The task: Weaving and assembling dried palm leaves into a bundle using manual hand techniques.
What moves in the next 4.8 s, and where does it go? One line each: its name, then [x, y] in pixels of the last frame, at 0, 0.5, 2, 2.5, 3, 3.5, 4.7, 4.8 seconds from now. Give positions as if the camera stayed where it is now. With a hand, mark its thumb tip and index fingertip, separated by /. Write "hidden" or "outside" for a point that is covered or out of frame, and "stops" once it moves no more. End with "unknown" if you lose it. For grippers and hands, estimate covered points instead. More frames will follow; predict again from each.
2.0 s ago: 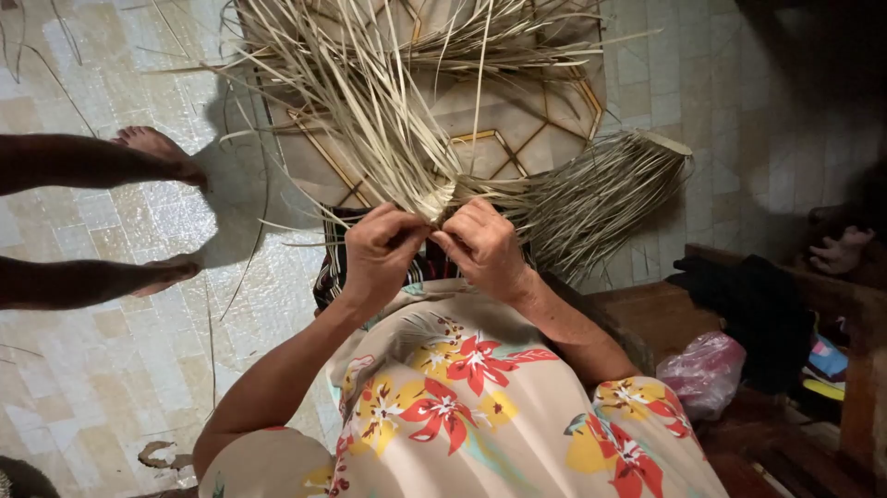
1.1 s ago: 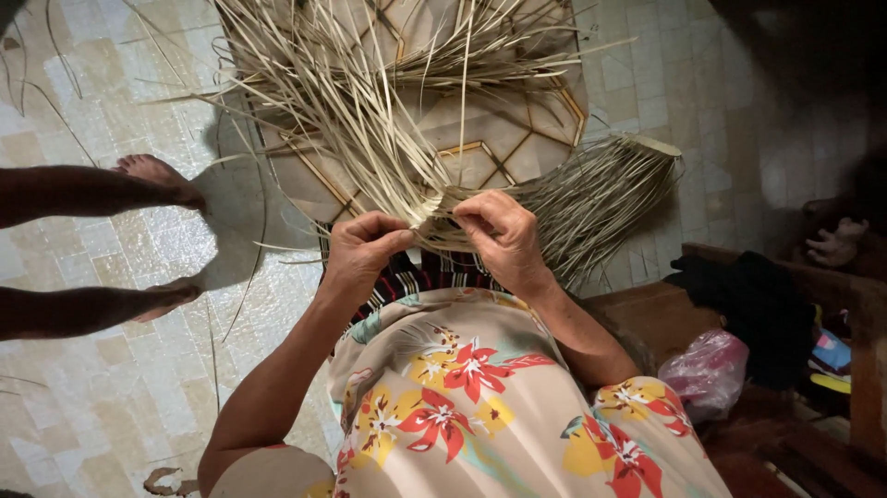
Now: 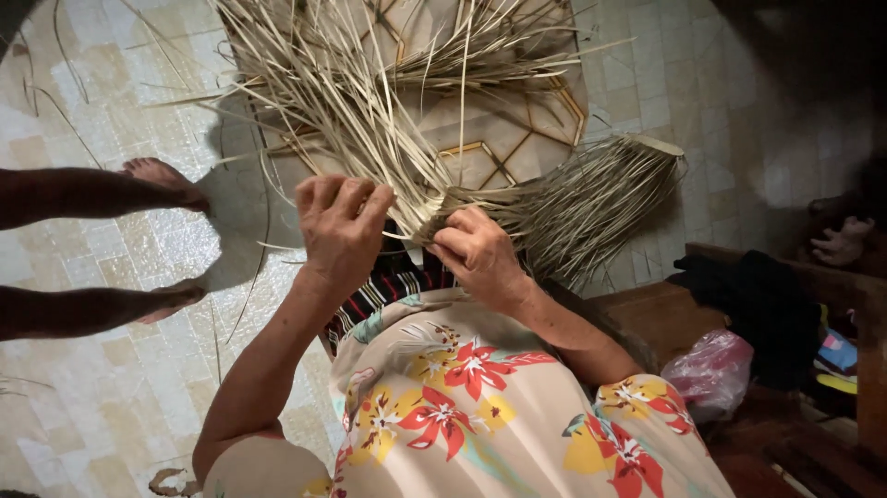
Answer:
partly woven dried palm leaf bundle: [427, 210] [424, 215] [422, 208] [419, 210] [419, 209] [412, 209] stops
left hand: [382, 191]/[389, 198] [442, 276]/[440, 277] [399, 227]/[399, 227] [397, 240]/[376, 243] [402, 240]/[407, 236] [401, 235]/[393, 234] [423, 229]/[416, 226] [420, 226]/[415, 224]
right hand: [429, 242]/[438, 246] [423, 245]/[431, 246] [414, 242]/[426, 245] [410, 241]/[422, 241] [408, 239]/[416, 240] [428, 229]/[431, 224] [417, 211]/[412, 212] [410, 221]/[415, 216]

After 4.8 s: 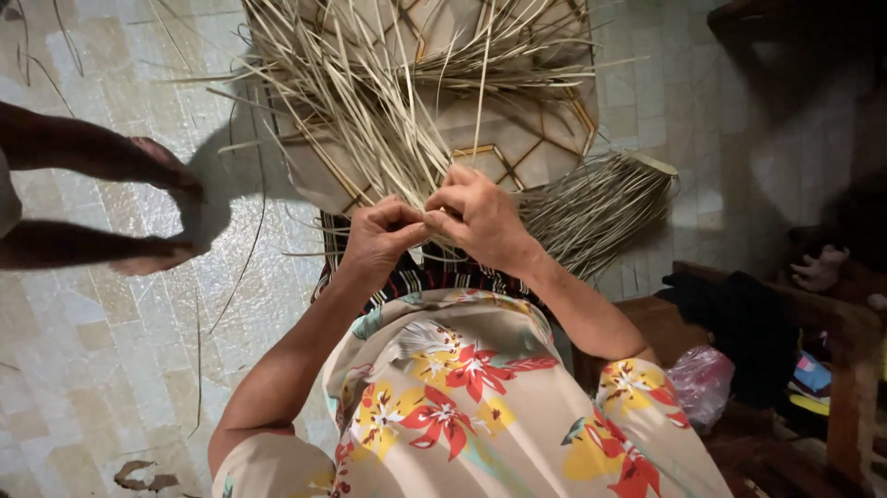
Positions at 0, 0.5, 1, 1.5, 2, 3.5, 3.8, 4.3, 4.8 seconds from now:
partly woven dried palm leaf bundle: [425, 201] [432, 202] [445, 201] [451, 204] [453, 206] [463, 210] [457, 211] stops
left hand: [435, 223]/[430, 221] [437, 222]/[433, 221] [440, 222]/[434, 221] [452, 222]/[444, 232] [448, 219]/[441, 236] [461, 230]/[438, 246] [456, 219]/[444, 237] [441, 235]/[434, 237] [453, 235]/[447, 236]
right hand: [426, 217]/[432, 213] [433, 199]/[440, 197] [451, 234]/[456, 233] [455, 239]/[451, 234] [456, 252]/[452, 250] [631, 82]/[609, 67] [462, 231]/[450, 206] [453, 228]/[452, 193] [447, 233]/[446, 231]

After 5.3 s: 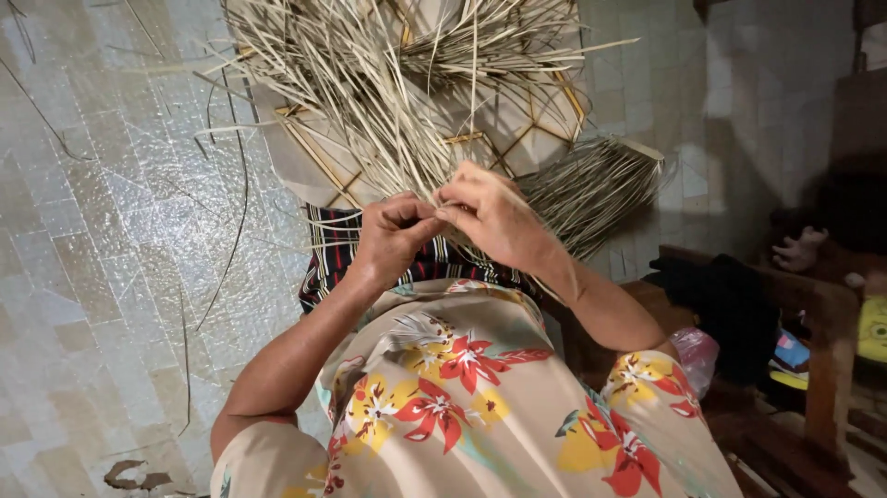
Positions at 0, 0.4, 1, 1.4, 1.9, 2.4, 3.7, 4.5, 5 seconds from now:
partly woven dried palm leaf bundle: [437, 198] [438, 194] [439, 195] [441, 196] [436, 194] [438, 195] [449, 193] [447, 210] [455, 209]
left hand: [451, 211]/[444, 222] [442, 219]/[432, 216] [439, 216]/[440, 217] [451, 220]/[446, 225] [443, 214]/[438, 219] [439, 207]/[434, 216] [455, 209]/[446, 224] [370, 90]/[369, 103] [462, 235]/[455, 241]
right hand: [436, 215]/[445, 208] [434, 211]/[443, 210] [440, 230]/[437, 230] [430, 187]/[439, 192] [439, 190]/[440, 195] [443, 230]/[454, 222] [561, 198]/[631, 185] [451, 251]/[472, 264] [459, 237]/[468, 247]

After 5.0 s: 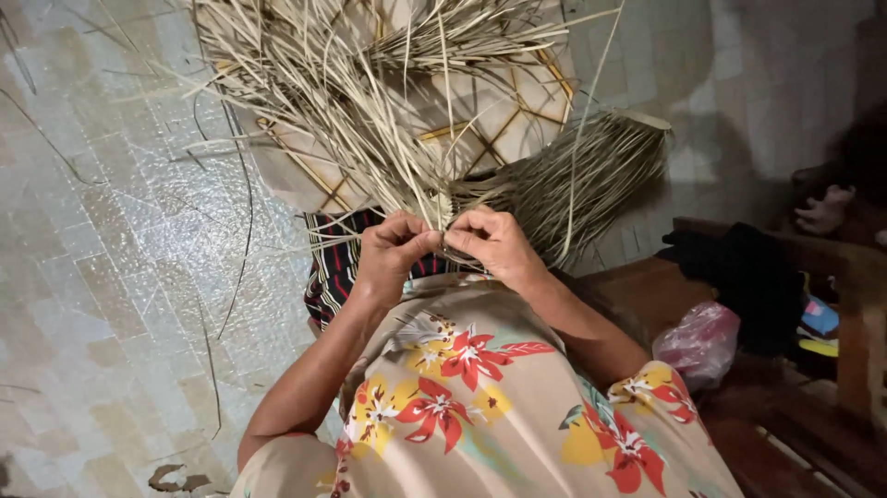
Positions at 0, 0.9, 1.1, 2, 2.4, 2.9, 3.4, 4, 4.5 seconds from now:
left hand: [445, 234]/[440, 240] [433, 216]/[433, 231] [439, 239]/[438, 222] [453, 228]/[444, 224] [399, 246]/[388, 228] [367, 189]/[326, 191] [421, 235]/[418, 234] [426, 229]/[424, 233] [437, 240]/[431, 240]
right hand: [443, 236]/[454, 245] [435, 252]/[461, 262] [441, 245]/[455, 258] [441, 245]/[445, 240] [438, 242]/[448, 242] [432, 240]/[443, 244] [430, 236]/[440, 243] [431, 242]/[438, 241] [479, 243]/[459, 256]

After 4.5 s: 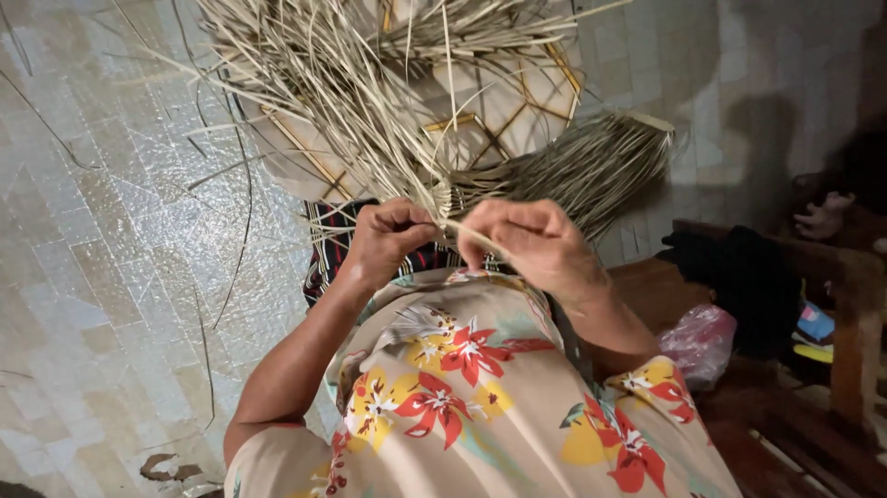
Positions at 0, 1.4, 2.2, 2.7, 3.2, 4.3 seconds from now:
partly woven dried palm leaf bundle: [438, 198] [425, 195] [412, 197] [411, 195] [413, 196] [420, 197]
left hand: [442, 233]/[436, 232] [427, 214]/[423, 228] [413, 215]/[413, 221] [413, 220]/[409, 228] [410, 218]/[406, 222] [426, 226]/[418, 237]
right hand: [485, 236]/[465, 249] [424, 233]/[427, 239] [401, 198]/[405, 192] [395, 183]/[402, 181] [406, 230]/[411, 228] [475, 269]/[525, 169]

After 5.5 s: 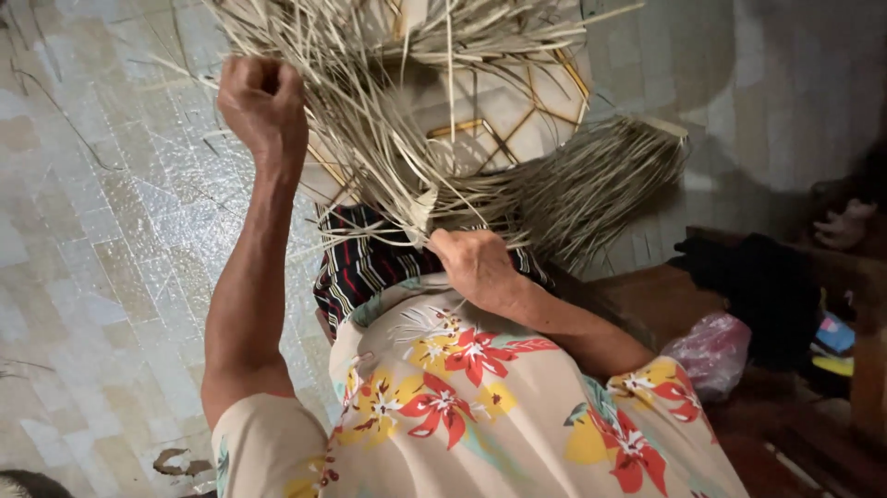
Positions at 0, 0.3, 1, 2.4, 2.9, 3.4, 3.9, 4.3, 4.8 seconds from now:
partly woven dried palm leaf bundle: [421, 208] [425, 208] [428, 207] [408, 197] [401, 196] stops
left hand: [275, 74]/[279, 84] outside/[205, 27] [425, 220]/[422, 220] [410, 229]/[409, 228] [416, 226]/[412, 230] [413, 222]/[404, 226] [410, 219]/[412, 217] [402, 218]/[400, 225] [407, 221]/[403, 230]
right hand: [439, 241]/[450, 258] [442, 243]/[457, 265] [424, 254]/[447, 252] [412, 224]/[412, 227] [400, 226]/[403, 218] [400, 216]/[406, 216] [406, 237]/[411, 233] [427, 236]/[423, 224] [417, 246]/[417, 245]

